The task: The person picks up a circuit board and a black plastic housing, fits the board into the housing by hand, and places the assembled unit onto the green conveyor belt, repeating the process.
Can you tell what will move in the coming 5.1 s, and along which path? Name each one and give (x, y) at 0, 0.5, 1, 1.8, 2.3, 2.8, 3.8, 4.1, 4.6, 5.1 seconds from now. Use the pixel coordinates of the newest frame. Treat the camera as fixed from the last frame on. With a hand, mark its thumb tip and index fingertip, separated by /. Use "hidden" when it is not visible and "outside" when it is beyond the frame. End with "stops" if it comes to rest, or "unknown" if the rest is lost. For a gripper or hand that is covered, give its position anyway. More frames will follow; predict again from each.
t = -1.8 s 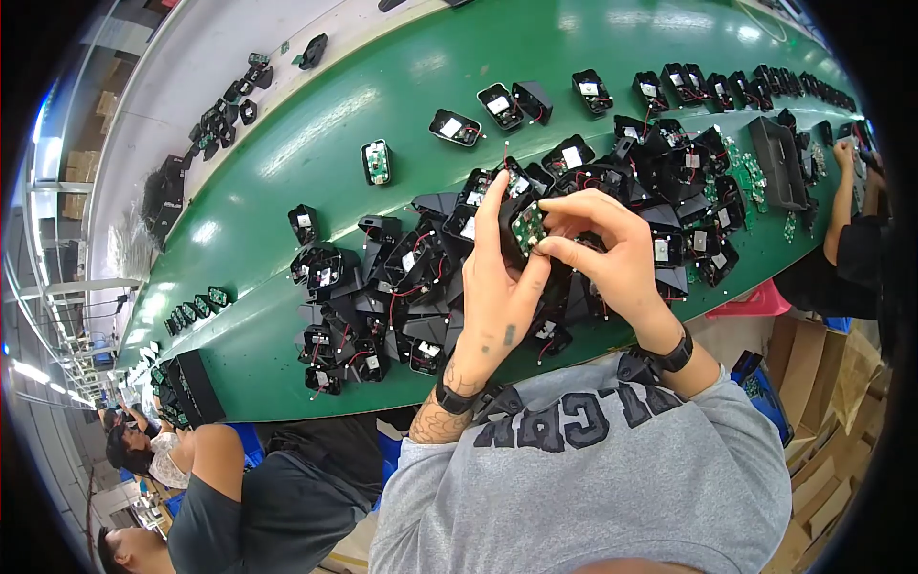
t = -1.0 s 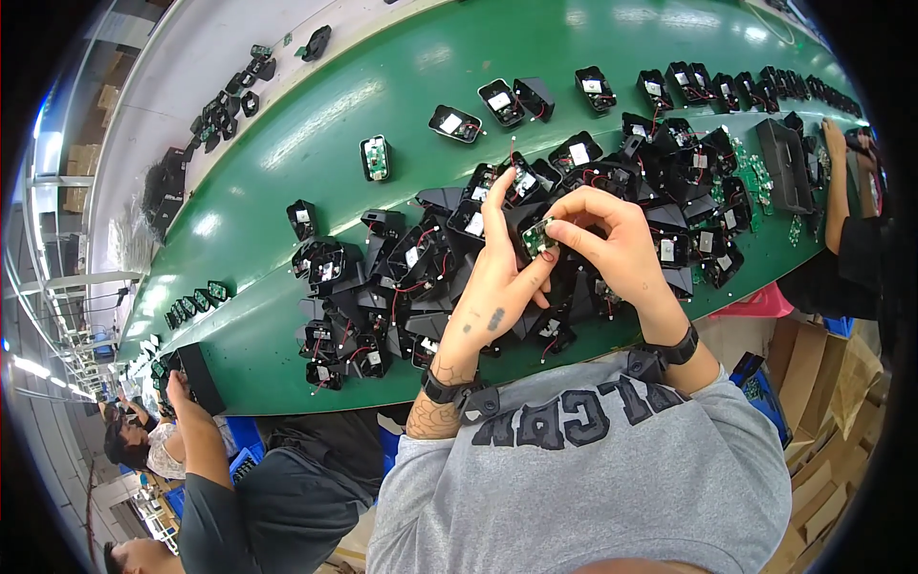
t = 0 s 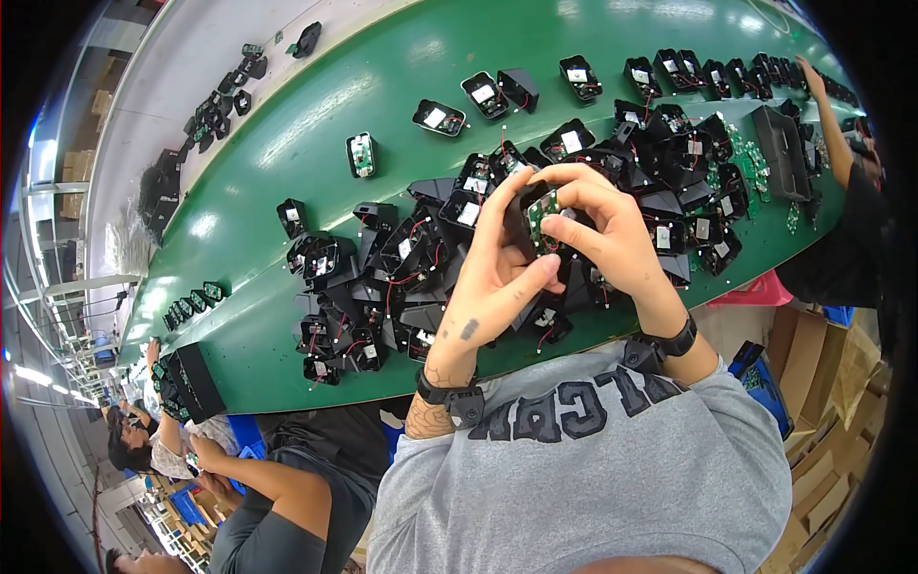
black plastic housing: (536, 220) (540, 244) (539, 242) (537, 220) (522, 218) (529, 222) (507, 207) (310, 133) hidden hidden
green circuit board: (544, 218) (547, 246) (542, 241) (535, 218) (527, 215) (535, 217) (510, 202) (310, 128) hidden hidden
left hand: (556, 262)/(519, 174) (550, 284)/(524, 187) (544, 275)/(517, 184) (537, 241)/(516, 176) (542, 251)/(496, 170) (559, 258)/(493, 169) (502, 221)/(499, 156) (324, 132)/(311, 110) (362, 138)/(347, 130) (367, 132)/(354, 123)
right hand: (552, 223)/(555, 217) (553, 246)/(567, 251) (550, 235)/(553, 186) (547, 219)/(534, 179) (550, 240)/(545, 226) (557, 236)/(558, 220) (619, 279)/(580, 282) (756, 193)/(748, 175) (750, 174)/(751, 162) (748, 171)/(749, 165)

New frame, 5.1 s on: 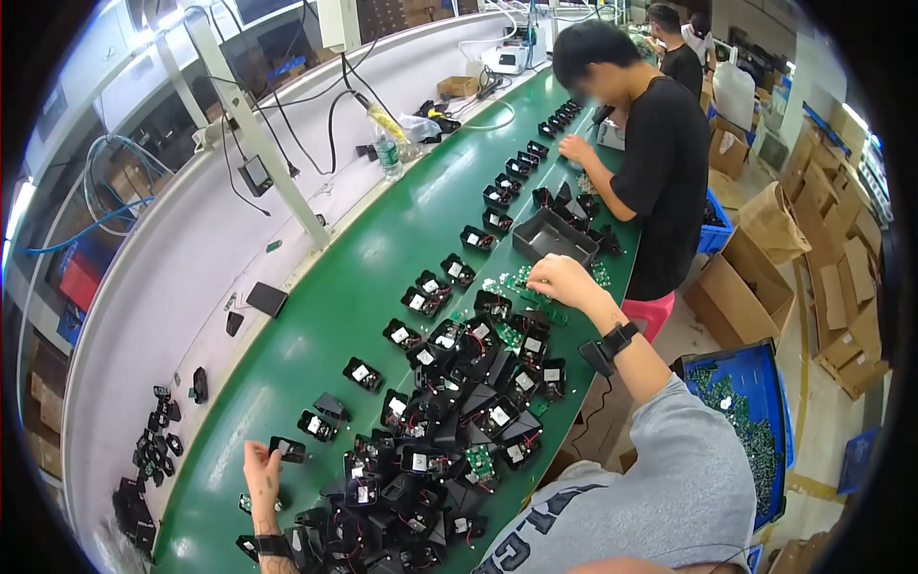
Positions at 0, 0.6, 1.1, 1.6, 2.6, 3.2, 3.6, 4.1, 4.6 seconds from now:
black plastic housing: (287, 449) (341, 508) (357, 490) (339, 502) (342, 484) (365, 484) (358, 486) (347, 479) (340, 480)
green circuit board: (534, 287) (508, 352) (467, 387) (450, 412) (430, 480) (416, 467) (393, 471) (385, 457) (382, 452)
left hand: (274, 455)/(262, 451) (333, 534)/(340, 502) (373, 505)/(368, 481) (370, 527)/(349, 491) (377, 485)/(348, 454) (404, 490)/(367, 453) (406, 486)/(362, 455) (401, 473)/(351, 459) (397, 467)/(351, 462)
right hand: (532, 290)/(531, 283) (511, 333)/(506, 347) (466, 396)/(467, 407) (448, 426)/(437, 413) (434, 470)/(417, 455) (417, 460)/(395, 442) (433, 490)/(410, 494) (408, 454)/(401, 443) (406, 455)/(398, 450)

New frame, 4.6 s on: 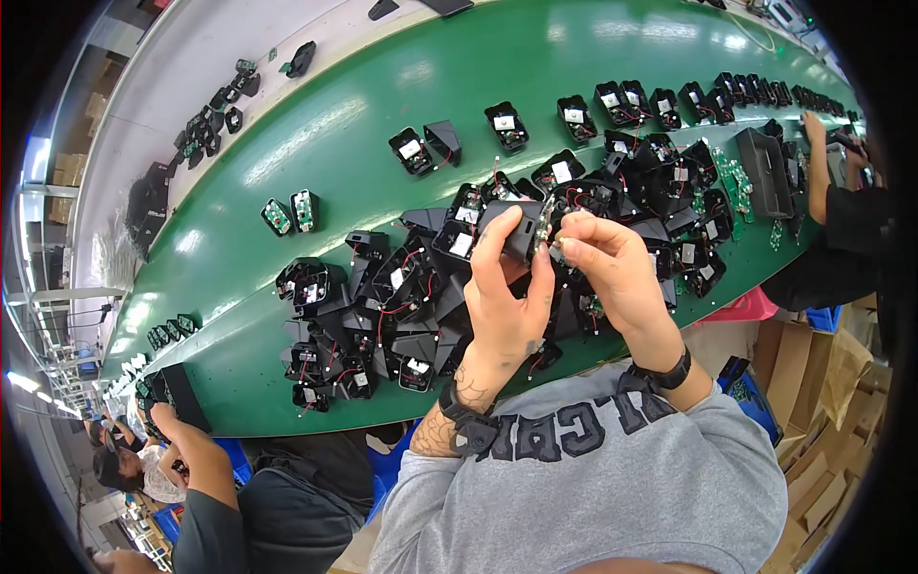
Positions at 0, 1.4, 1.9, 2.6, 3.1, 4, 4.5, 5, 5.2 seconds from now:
black plastic housing: (514, 230) (550, 239) (568, 245) (542, 231) (522, 225) (539, 242) (535, 247) (543, 235) (537, 245)
green circuit board: (546, 222) (573, 236) (580, 241) (553, 227) (556, 219) (563, 235) (567, 244) (573, 231) (575, 241)
left hand: (549, 252)/(507, 210) (521, 245)/(473, 202) (538, 253)/(495, 204) (523, 246)/(482, 204) (554, 244)/(520, 206) (551, 259)/(540, 224) (566, 268)/(529, 230) (560, 259)/(523, 195) (542, 263)/(531, 206)
right hand: (568, 245)/(561, 233) (546, 271)/(554, 257) (558, 247)/(558, 231) (547, 239)/(532, 230) (565, 245)/(553, 243) (569, 246)/(564, 243) (571, 250)/(565, 231) (576, 228)/(578, 212) (581, 225)/(576, 223)

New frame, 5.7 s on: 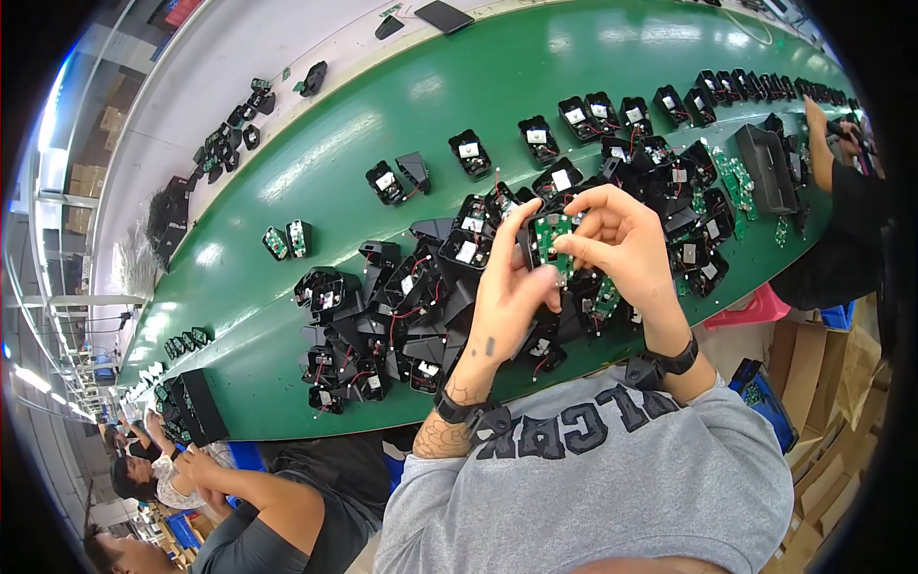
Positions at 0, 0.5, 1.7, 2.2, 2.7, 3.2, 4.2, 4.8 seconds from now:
black plastic housing: (544, 244) (558, 253) (520, 220) (314, 223) (298, 231) stops
green circuit board: (555, 244) (562, 251) hidden (315, 221) (296, 230) stops
black plastic housing: (386, 182) (386, 182) (386, 182) (386, 182) (373, 192) (441, 176) (489, 223) (505, 227)
green circuit board: hidden hidden hidden hidden (764, 157) (612, 214) (554, 228) (533, 223)
left hand: (545, 270)/(533, 204) (566, 279)/(530, 202) (465, 239)/(471, 197) (318, 218)/(307, 200) (378, 187)/(361, 175) (437, 183)/(422, 153) (513, 225)/(493, 195) (525, 242)/(500, 190)
right hand: (562, 243)/(571, 215) (565, 250)/(551, 213) (644, 228)/(632, 210) (720, 160)/(726, 152) (768, 151)/(770, 134) (629, 206)/(627, 180) (571, 224)/(560, 212) (566, 231)/(573, 203)

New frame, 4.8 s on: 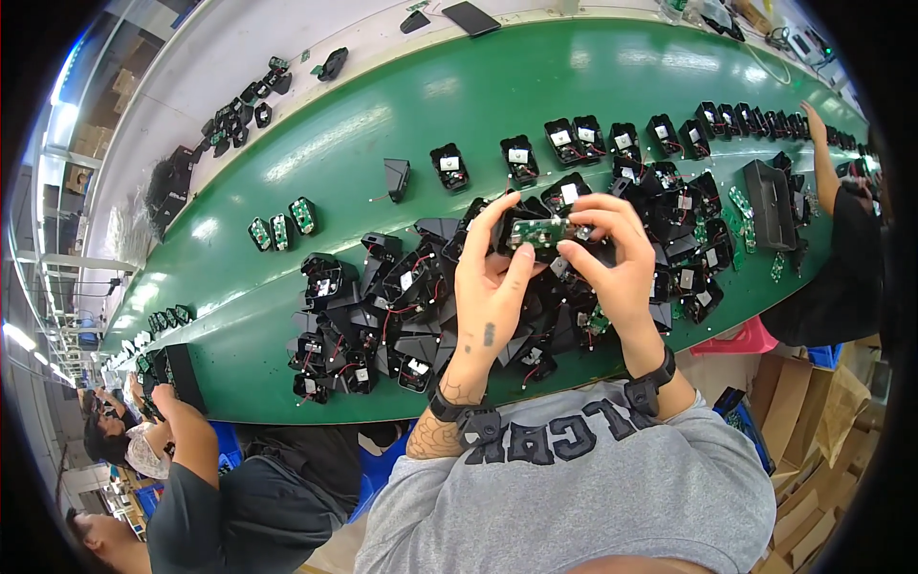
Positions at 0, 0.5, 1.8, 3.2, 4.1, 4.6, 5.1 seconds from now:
black plastic housing: (519, 232) (517, 232) (508, 242) (548, 248) (538, 243) (558, 264) (327, 166)
green circuit board: (541, 232) (537, 229) (539, 239) (554, 258) (542, 243) (581, 268) (329, 162)
left hand: (532, 250)/(513, 196) (531, 245)/(511, 204) (528, 257)/(527, 207) (536, 265)/(538, 216) (543, 261)/(534, 209) (546, 272)/(543, 237) (333, 165)/(319, 136)
right hand: (572, 244)/(582, 218) (560, 242)/(565, 230) (555, 260)/(555, 249) (559, 260)/(568, 242) (544, 258)/(535, 207) (558, 280)/(550, 227) (760, 224)/(760, 217)

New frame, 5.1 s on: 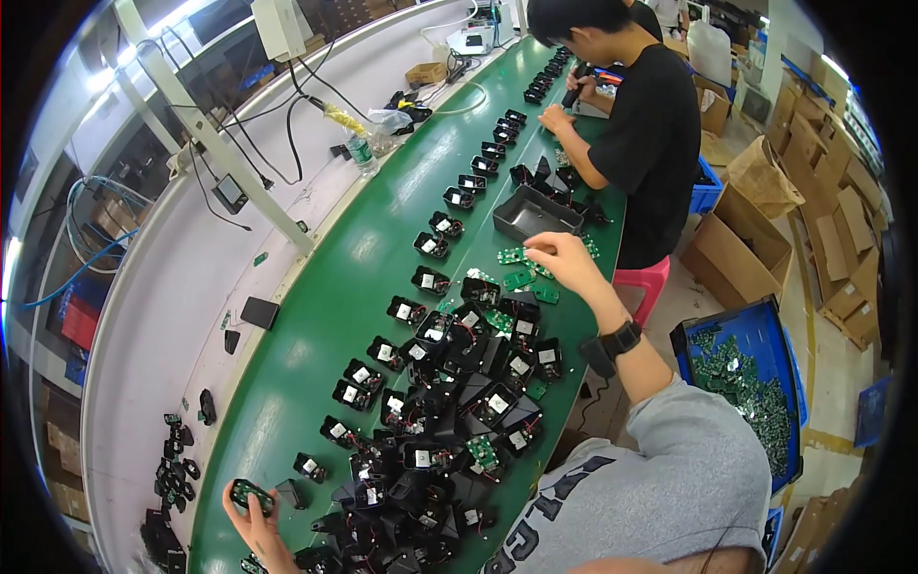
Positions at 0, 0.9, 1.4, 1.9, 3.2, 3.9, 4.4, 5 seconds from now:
black plastic housing: (251, 499) hidden hidden (257, 530) stops
green circuit board: (250, 497) hidden hidden (255, 530) stops
black plastic housing: (310, 468) (310, 468) (264, 512) (260, 556) (355, 510) (368, 496) (370, 500) (376, 501)
green circuit board: hidden (545, 287) (539, 226) (416, 420) (394, 470) (389, 481) (381, 488) (389, 478)
left hand: (253, 498)/(231, 483) (288, 481)/(276, 479) (278, 488)/(263, 486) (291, 535)/(275, 499) (392, 497)/(334, 488) (388, 486)/(355, 474) (384, 492)/(355, 484) (395, 490)/(372, 484)
right hand: (526, 259)/(525, 250) (548, 278)/(551, 270) (563, 242)/(552, 238) (439, 430)/(413, 410) (414, 486)/(392, 465) (409, 471)/(390, 465) (400, 473)/(392, 470) (411, 481)/(409, 473)

